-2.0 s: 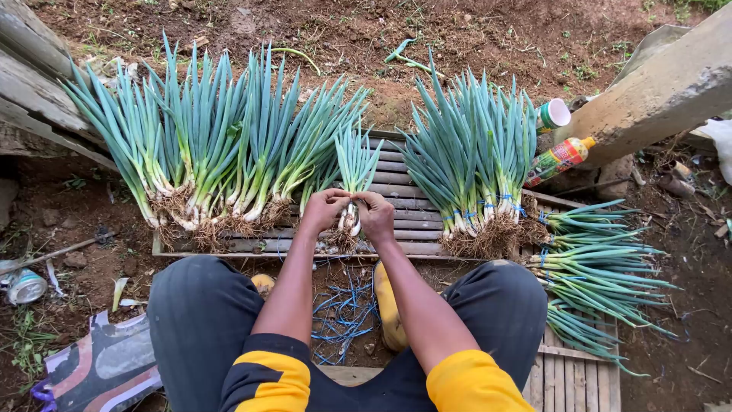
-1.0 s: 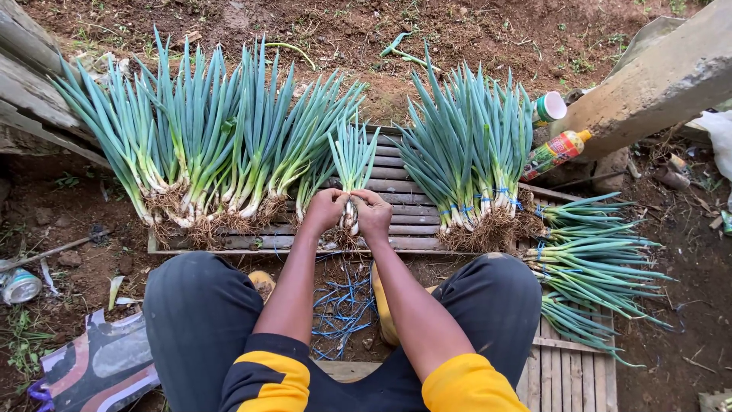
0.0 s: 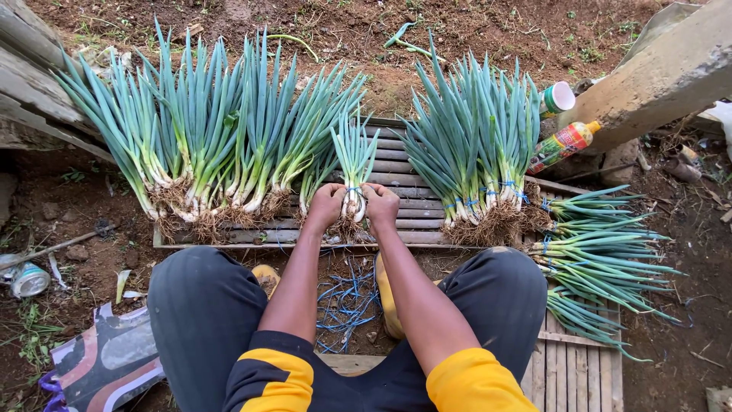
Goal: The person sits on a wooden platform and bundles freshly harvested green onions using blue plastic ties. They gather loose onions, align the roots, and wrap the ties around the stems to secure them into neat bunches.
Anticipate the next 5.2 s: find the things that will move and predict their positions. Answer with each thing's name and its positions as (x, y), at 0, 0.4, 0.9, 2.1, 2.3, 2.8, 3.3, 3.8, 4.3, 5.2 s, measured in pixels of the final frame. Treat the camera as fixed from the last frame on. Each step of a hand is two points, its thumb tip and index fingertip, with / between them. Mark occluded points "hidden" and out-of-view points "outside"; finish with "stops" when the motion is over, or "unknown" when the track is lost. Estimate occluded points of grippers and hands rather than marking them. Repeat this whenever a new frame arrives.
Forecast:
tied green onion bunch: (355, 168) (366, 155) (389, 119) (512, 129) (501, 138) (491, 142) stops
left hand: (348, 193)/(349, 191) (367, 209)/(349, 183) (379, 189)/(369, 150) (390, 185)/(377, 169) (388, 188)/(376, 173) (390, 190)/(379, 179) (306, 201)/(310, 201) (287, 260)/(286, 256) (347, 272)/(344, 266) (330, 251)/(329, 249)
right hand: (360, 187)/(361, 183) (376, 173)/(364, 180) (377, 158)/(379, 148) (521, 144)/(522, 142) (498, 160)/(504, 154) (509, 155)/(514, 147) (534, 124)/(528, 125) (497, 91)/(505, 102) (468, 120)/(472, 108) (488, 103)/(496, 126)

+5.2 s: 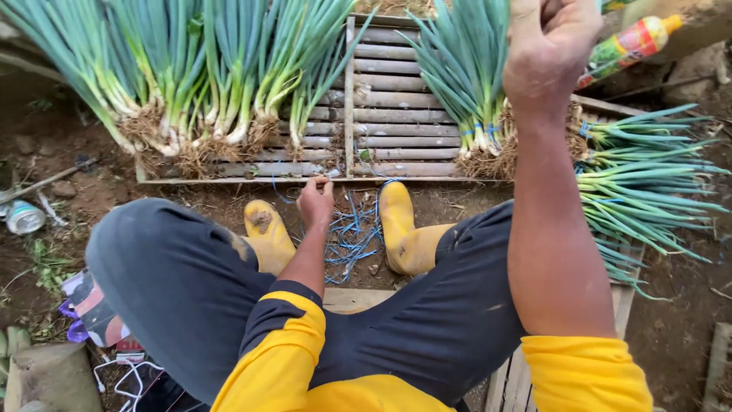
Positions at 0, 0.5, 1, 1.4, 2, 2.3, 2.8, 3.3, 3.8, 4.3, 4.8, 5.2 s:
blue plastic tie: hidden hidden hidden hidden (357, 214) (345, 194) (330, 173) (338, 180) (365, 145) (348, 121) (335, 45) (343, 43)
left hand: (329, 182)/(328, 180) (349, 233)/(346, 233) (361, 220)/(353, 221) (353, 223)/(356, 227) (356, 223)/(359, 224) (349, 205)/(349, 209) (333, 179)/(337, 181) (306, 198)/(317, 195) (315, 215)/(322, 210) (220, 124)/(228, 129) (280, 41)/(278, 54) (279, 31)/(277, 5)

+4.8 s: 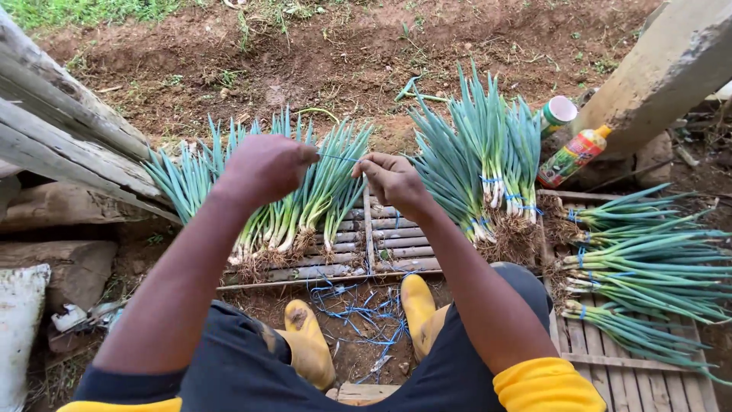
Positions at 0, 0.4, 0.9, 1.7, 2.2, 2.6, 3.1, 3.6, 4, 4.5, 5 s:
green onion bunch: (327, 183) (327, 183) (327, 183) (327, 183) (327, 183) (327, 183) (327, 183) (327, 183) (326, 178) (325, 182) (305, 104)
blue plastic tie: (337, 158) (341, 155) (321, 144) (320, 116) (275, 135) (340, 141) (440, 93) (415, 103) (408, 104) (393, 114) (406, 126)
left hand: (309, 158)/(309, 167) (307, 152)/(307, 143) (297, 127)/(309, 131) (231, 120)/(241, 120) (247, 128)/(252, 128) (327, 150)/(334, 149) (307, 181)/(314, 184) (321, 224)/(293, 215) (320, 228)/(303, 224) (320, 228)/(310, 228) (341, 158)/(336, 161)
right hand: (362, 165)/(355, 175) (369, 150)/(363, 162) (335, 152)/(326, 160) (413, 106)/(405, 108) (388, 101)/(378, 113) (344, 137)/(339, 142) (443, 86)/(434, 88) (409, 112)/(401, 113) (409, 111)/(400, 113) (403, 124)/(393, 131) (409, 132)/(397, 135)

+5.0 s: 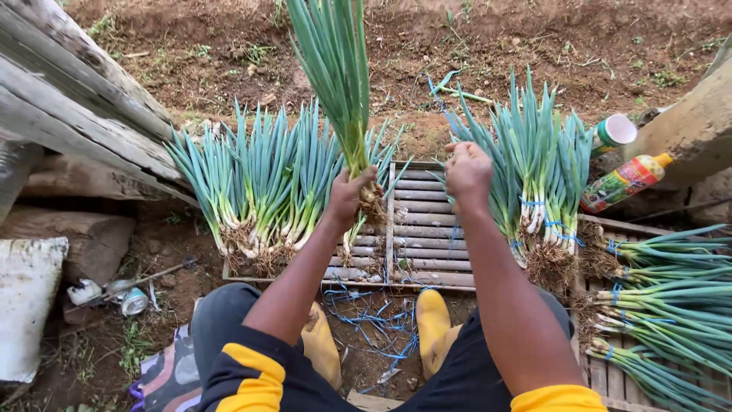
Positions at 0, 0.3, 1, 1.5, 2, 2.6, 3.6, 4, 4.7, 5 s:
green onion bunch: (347, 109) (403, 130) (396, 109) (389, 108) (399, 117) (419, 125) (386, 115) (382, 117) (446, 160) (447, 178)
blue plastic tie: (454, 143) (400, 190) (351, 173) (333, 190) (341, 189) (337, 155) (375, 175) (378, 178) (386, 185) (385, 203)
left hand: (378, 169)/(370, 170) (388, 206)/(381, 195) (381, 193)/(369, 174) (380, 194)/(373, 171) (380, 205)/(368, 166) (379, 184)/(360, 168) (361, 169)/(356, 157) (360, 168)/(353, 156) (383, 198)/(382, 173) (383, 214)/(384, 186)
right hand: (457, 150)/(443, 151) (394, 177)/(381, 178) (386, 185)/(376, 187) (381, 195)/(371, 192) (354, 168)/(362, 186) (370, 158)/(374, 176) (377, 177)/(371, 172) (388, 183)/(381, 179) (388, 181)/(385, 182) (385, 184)/(385, 184)

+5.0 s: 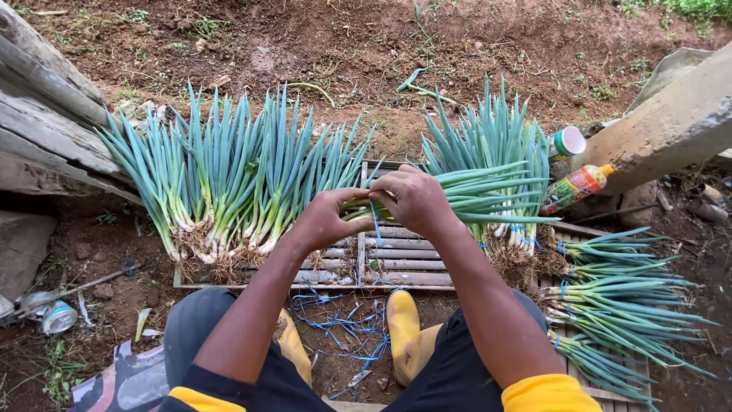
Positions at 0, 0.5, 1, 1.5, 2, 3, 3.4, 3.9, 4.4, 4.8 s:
green onion bunch: (452, 197) (456, 193) (459, 193) (368, 116) (364, 120) (383, 150) (378, 166) (333, 196) (334, 206) (335, 208)
blue plastic tie: (374, 213) (373, 210) (385, 218) (344, 171) (346, 173) (359, 188) (349, 196) (325, 225) (331, 241) (334, 241)
left hand: (373, 225)/(372, 195) (373, 226)/(374, 194) (383, 226)/(385, 199) (335, 176)/(335, 170) (337, 173)/(335, 171) (349, 191)/(350, 182) (347, 201)/(346, 197) (318, 229)/(317, 226) (323, 251)/(325, 247) (326, 244)/(327, 237)
right hand: (374, 193)/(373, 193) (381, 186)/(382, 184) (386, 188)/(386, 180) (375, 189)/(366, 188) (363, 178)/(361, 175) (360, 185)/(358, 184) (347, 193)/(345, 192) (322, 217)/(323, 214) (333, 241)/(332, 237) (339, 238)/(336, 231)

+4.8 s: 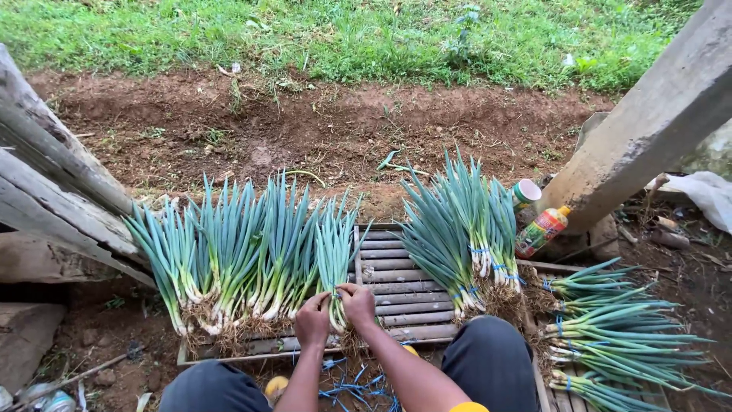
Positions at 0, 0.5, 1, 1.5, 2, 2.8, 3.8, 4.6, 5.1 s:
left hand: (328, 298)/(329, 292) (340, 287)/(339, 287) (344, 291)/(342, 293) (344, 290)/(342, 291) (345, 293)/(343, 292) stops
right hand: (340, 291)/(337, 285) (345, 284)/(345, 282) (344, 291)/(343, 287) (347, 290)/(344, 286) (345, 283)/(343, 283) (355, 292)/(349, 292) (355, 292)/(346, 294) (349, 297)/(349, 299) (349, 294)/(355, 301)

